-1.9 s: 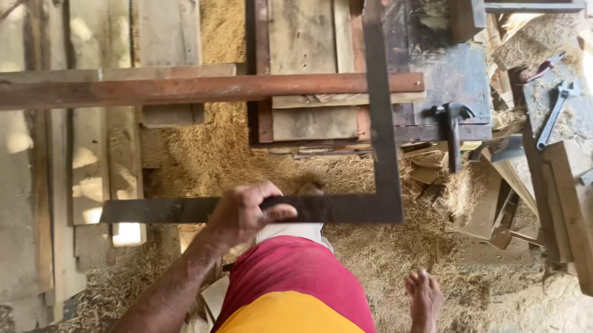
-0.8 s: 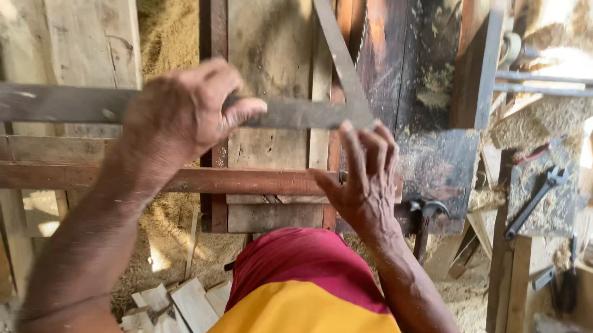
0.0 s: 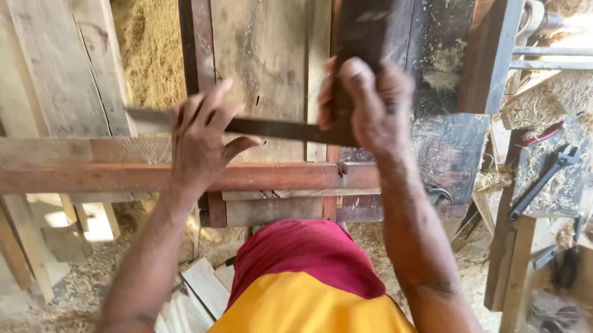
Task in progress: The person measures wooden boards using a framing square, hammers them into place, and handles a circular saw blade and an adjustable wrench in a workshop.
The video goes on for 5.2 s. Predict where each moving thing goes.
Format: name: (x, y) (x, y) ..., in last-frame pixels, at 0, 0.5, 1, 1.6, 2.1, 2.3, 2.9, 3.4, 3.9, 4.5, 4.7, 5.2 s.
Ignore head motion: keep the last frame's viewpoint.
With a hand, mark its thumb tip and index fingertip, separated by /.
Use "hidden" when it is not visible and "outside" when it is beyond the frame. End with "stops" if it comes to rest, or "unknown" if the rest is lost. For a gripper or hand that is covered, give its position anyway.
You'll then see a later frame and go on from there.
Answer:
dark metal framing square: (345, 120) (319, 98) (315, 102) (313, 139) (314, 110) (136, 128) (247, 165) (259, 170) (257, 150) (259, 121) (257, 124) (265, 117)
wooden crosscut sled with reddish fence: (264, 106) (264, 106) (264, 106) (264, 106) (264, 106) (264, 106) (264, 106) (274, 131) (270, 113) (268, 85) stops
left hand: (264, 144)/(243, 102) (255, 164)/(241, 152) (258, 165)/(242, 157) (257, 164)/(235, 160) (177, 161)/(134, 125) (154, 161)/(119, 142) (222, 178)/(200, 159) (237, 213)/(224, 157) (232, 208)/(219, 155) (239, 167)/(222, 130) (239, 165)/(220, 128) (247, 160)/(227, 125)
right hand: (349, 65)/(330, 74) (313, 106)/(318, 120) (303, 129)/(333, 123) (310, 108)/(317, 111) (302, 99)/(315, 91) (226, 139)/(239, 134) (334, 208)/(359, 168) (340, 205)/(364, 170) (340, 188)/(365, 155) (344, 163)/(369, 130) (342, 160)/(369, 129) (342, 157)/(368, 123)

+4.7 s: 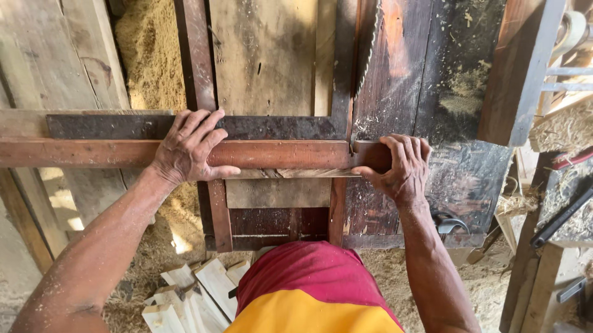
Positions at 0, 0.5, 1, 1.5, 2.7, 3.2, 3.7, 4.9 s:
dark metal framing square: (259, 128) (268, 120) (264, 116) (267, 112) (277, 118) (282, 107) (275, 125) (276, 126)
claw hammer: (447, 228) (447, 228) (447, 228) (447, 228) (447, 228) (454, 211) (543, 151) outside
wooden crosscut sled with reddish fence: (269, 88) (270, 83) (268, 77) (278, 71) stops
left hand: (238, 173)/(219, 131) (248, 167)/(226, 127) (252, 165)/(226, 128) (252, 160)/(223, 125) (250, 168)/(234, 125) (260, 164)/(241, 118) (256, 173)/(230, 116) (259, 176)/(232, 127)
right hand: (352, 171)/(385, 138) (352, 167)/(385, 130) (350, 164)/(382, 130) outside outside (435, 220)/(456, 218) (523, 169)/(525, 136) outside

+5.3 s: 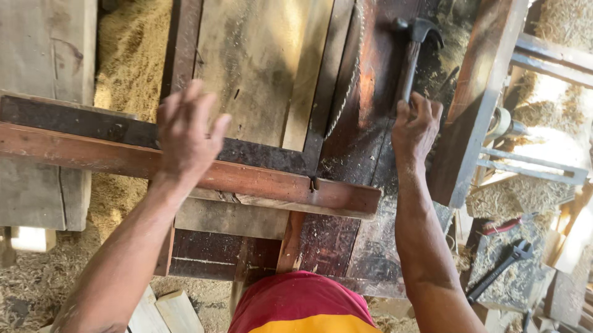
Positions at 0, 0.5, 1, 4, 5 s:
dark metal framing square: (241, 153) (237, 155) (236, 150) (195, 141) (225, 172)
claw hammer: (411, 60) (385, 191) stops
left hand: (228, 117)/(215, 103) (326, 169)/(307, 119) (319, 134)/(307, 99) (342, 10)/outside (199, 178)/(178, 152)
right hand: (405, 107)/(415, 101) outside (397, 80)/(422, 64) outside (366, 216)/(370, 216)

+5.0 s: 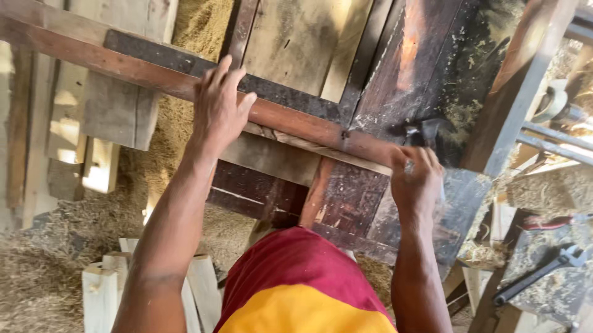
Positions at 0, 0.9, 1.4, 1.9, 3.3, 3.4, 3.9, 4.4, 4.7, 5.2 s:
dark metal framing square: (273, 93) (272, 72) (276, 72) (266, 80) (269, 94) (269, 101) (272, 90) (254, 83) (245, 78) (297, 104)
claw hammer: (428, 143) (428, 143) (428, 143) (428, 143) (428, 143) (428, 143) (433, 137) outside outside outside
left hand: (251, 94)/(237, 67) outside (248, 19)/outside (234, 77)/(216, 56) (236, 77)/(221, 66) (235, 78)/(220, 65) (238, 70)/(223, 59) (236, 70)/(221, 59) (239, 70)/(224, 56) (234, 74)/(225, 53)
right hand: (401, 153)/(405, 155) (338, 96)/(351, 102) (339, 99)/(349, 107) (343, 104)/(343, 109) (371, 120)/(378, 127) (377, 117)/(384, 122) (417, 139)/(425, 146) outside outside outside

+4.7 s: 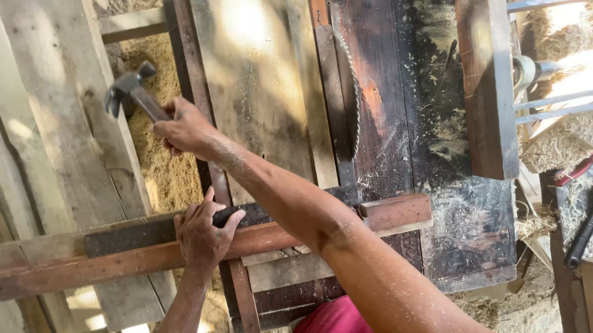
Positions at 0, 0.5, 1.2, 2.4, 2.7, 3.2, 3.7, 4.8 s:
dark metal framing square: (250, 214) (306, 198) (281, 210) (283, 217) (285, 216) (285, 215) (287, 214) (277, 213)
claw hammer: (145, 102) (163, 89) (268, 238) (459, 217) (448, 212) (447, 210) (449, 212) (460, 212)
left hand: (242, 214)/(222, 211) (238, 215)/(219, 202) (237, 221)/(220, 214) (244, 231)/(224, 221) (244, 231)/(225, 221) (244, 230)/(224, 220) (244, 230)/(220, 217) (348, 131)/(328, 105)
right hand: (152, 128)/(160, 116) (155, 123)/(167, 109) (290, 275)/(292, 253) (446, 230)/(446, 238) (435, 224)/(439, 235) (435, 219)/(439, 229) (436, 221)/(440, 230) (451, 225)/(455, 226)

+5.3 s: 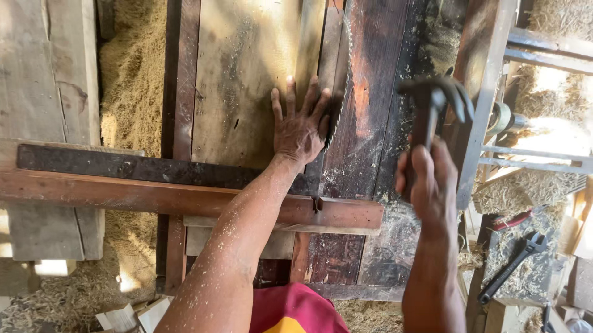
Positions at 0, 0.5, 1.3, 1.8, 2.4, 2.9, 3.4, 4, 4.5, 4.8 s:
dark metal framing square: (232, 178) (232, 174) (225, 170) (223, 180) (250, 177) (248, 179) (245, 178) (244, 178) (242, 179) (235, 186)
claw hammer: (424, 128) outside outside (384, 32) (417, 182) stops
left hand: (330, 114)/(327, 89) (330, 113)/(330, 90) (326, 114)/(326, 90) (322, 112)/(323, 86) (243, 186)/(217, 165) (210, 181)/(183, 166) (215, 178)/(194, 164) (219, 183)/(190, 166) (219, 185)/(191, 167) (208, 196)/(176, 180)
right hand: (421, 147)/(409, 138) (393, 11)/outside (373, 4)/outside (387, 64)/(396, 36) (345, 188)/(348, 183) (322, 187)/(331, 184) (321, 187)/(333, 187) (322, 180)/(331, 182) (322, 180)/(330, 182) (338, 192)/(342, 183)

